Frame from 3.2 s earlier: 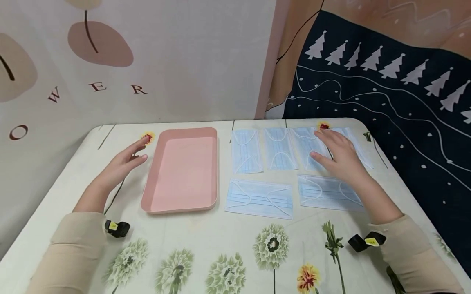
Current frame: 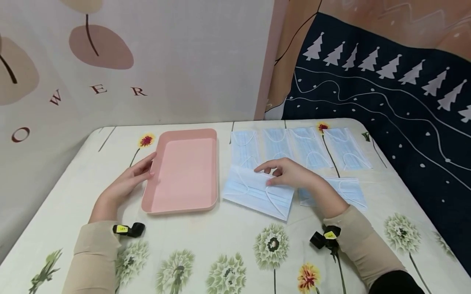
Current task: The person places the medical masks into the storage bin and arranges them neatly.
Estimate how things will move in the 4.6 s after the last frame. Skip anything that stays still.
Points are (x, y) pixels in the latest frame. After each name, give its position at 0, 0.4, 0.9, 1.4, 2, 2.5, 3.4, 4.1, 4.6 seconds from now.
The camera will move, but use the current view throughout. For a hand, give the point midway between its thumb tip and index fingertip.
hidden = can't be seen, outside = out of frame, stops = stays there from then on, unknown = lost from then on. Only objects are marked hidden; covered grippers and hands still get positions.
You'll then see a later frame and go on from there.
light blue medical mask: (258, 193) (253, 184) (242, 166) (226, 161) (211, 157) (196, 157) (186, 165) (181, 173) (180, 174)
right hand: (254, 178) (252, 170) (245, 153) (229, 149) (214, 149) (198, 149) (185, 156) (182, 167) (181, 171)

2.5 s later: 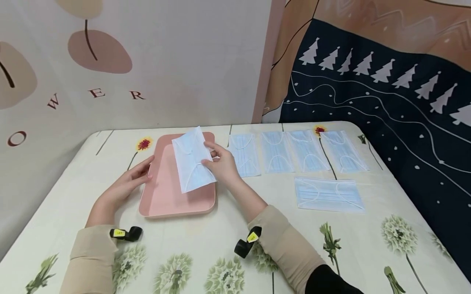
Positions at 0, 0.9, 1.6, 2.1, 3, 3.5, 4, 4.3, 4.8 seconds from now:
light blue medical mask: (194, 160) (184, 168) (179, 176) stops
right hand: (196, 152) (183, 158) (180, 170) (179, 173) (180, 162) (199, 151) (221, 143) (231, 141) (244, 143)

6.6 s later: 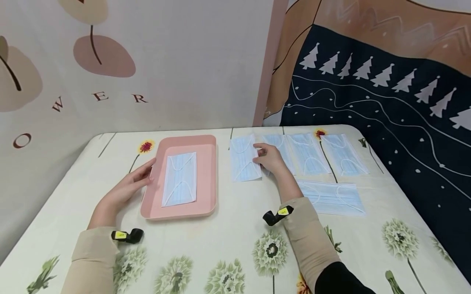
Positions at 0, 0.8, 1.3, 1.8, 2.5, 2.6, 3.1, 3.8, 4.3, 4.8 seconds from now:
light blue medical mask: (245, 158) (243, 152) (242, 147) (236, 142) (215, 153) (211, 155) (195, 160) (181, 171) (178, 173) (178, 177)
right hand: (247, 152) (245, 145) (242, 138) (236, 134) (214, 145) (211, 146) (195, 152) (179, 162) (178, 165) (181, 169)

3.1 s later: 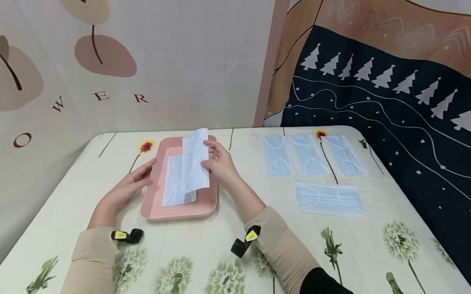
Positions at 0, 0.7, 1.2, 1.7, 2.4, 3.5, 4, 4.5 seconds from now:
light blue medical mask: (196, 160) (181, 172) (178, 174) (178, 177) stops
right hand: (195, 152) (179, 162) (178, 165) (181, 169) (182, 171) (184, 161) (202, 153) (229, 146)

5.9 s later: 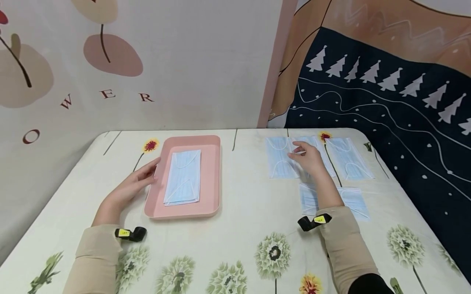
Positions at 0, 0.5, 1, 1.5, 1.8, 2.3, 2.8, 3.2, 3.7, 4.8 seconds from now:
light blue medical mask: (281, 158) (281, 158) (282, 157) (282, 160) (281, 160) (277, 152) (274, 146) (268, 143) (249, 143) (202, 151)
right hand: (285, 148) (285, 153) (284, 153) (285, 156) (283, 156) (280, 147) (276, 141) (268, 139) (248, 138) (205, 146)

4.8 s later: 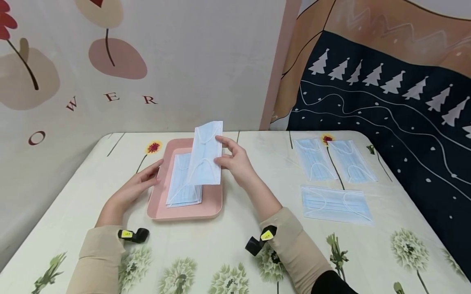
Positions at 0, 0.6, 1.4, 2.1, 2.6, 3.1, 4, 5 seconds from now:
light blue medical mask: (205, 153) (191, 163) (187, 169) (184, 174) stops
right hand: (208, 148) (190, 157) (185, 162) (187, 170) (186, 172) (184, 170) (215, 168) (289, 178)

